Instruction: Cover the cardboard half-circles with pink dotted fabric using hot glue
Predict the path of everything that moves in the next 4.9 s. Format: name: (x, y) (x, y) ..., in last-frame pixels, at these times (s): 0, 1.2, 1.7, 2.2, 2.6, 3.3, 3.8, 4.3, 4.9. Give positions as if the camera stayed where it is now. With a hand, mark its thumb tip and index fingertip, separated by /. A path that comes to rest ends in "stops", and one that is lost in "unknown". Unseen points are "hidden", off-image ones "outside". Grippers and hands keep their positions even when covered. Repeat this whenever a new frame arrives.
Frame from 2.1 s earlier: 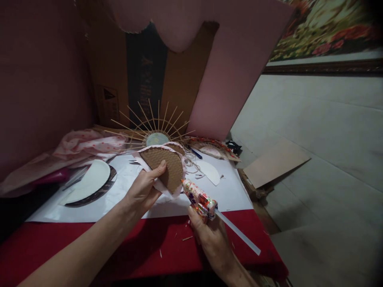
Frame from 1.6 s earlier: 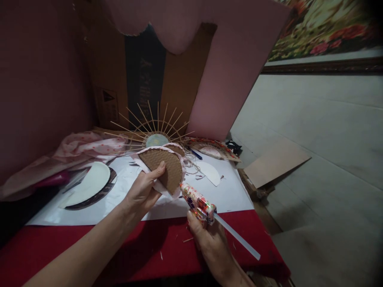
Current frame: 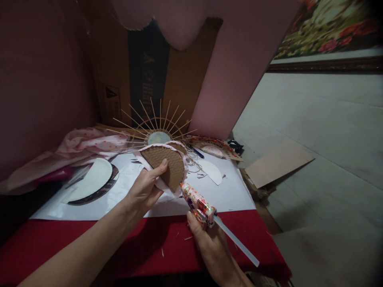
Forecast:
floral-patterned hot glue gun: (200, 206) (199, 209) (195, 212) (198, 208) (194, 214) (198, 209) (198, 209) (193, 215) (192, 216)
right hand: (191, 221)/(189, 214) (193, 220)/(191, 209) (189, 221)/(187, 210) (192, 219)/(189, 211) (188, 218)/(182, 220) (191, 220)/(189, 208) (194, 218)/(187, 217) (188, 224)/(183, 226) (188, 221)/(182, 226)

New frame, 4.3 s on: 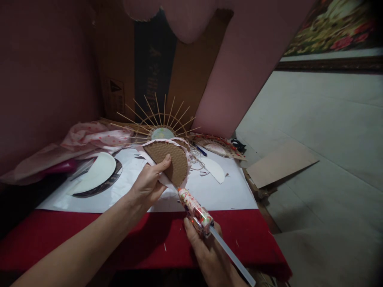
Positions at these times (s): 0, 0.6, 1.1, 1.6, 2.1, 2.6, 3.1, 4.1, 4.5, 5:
floral-patterned hot glue gun: (196, 212) (195, 212) (196, 212) (198, 211) (201, 207) (211, 193) (211, 185) (221, 180) (220, 179) (224, 179)
left hand: (172, 157)/(176, 154) (172, 157)/(177, 154) (172, 158)/(175, 154) (172, 158)/(175, 154) (172, 158)/(176, 153) (173, 159)/(177, 155) (174, 162)/(178, 156) (169, 156)/(173, 149) (169, 158)/(174, 150) (179, 161)/(177, 148)
right hand: (192, 220)/(186, 222) (192, 218)/(185, 221) (191, 222)/(185, 222) (192, 218)/(185, 221) (195, 213)/(188, 217) (199, 201)/(194, 201) (212, 191)/(200, 193) (221, 185)/(222, 176) (219, 186)/(222, 176) (200, 151)/(191, 155)

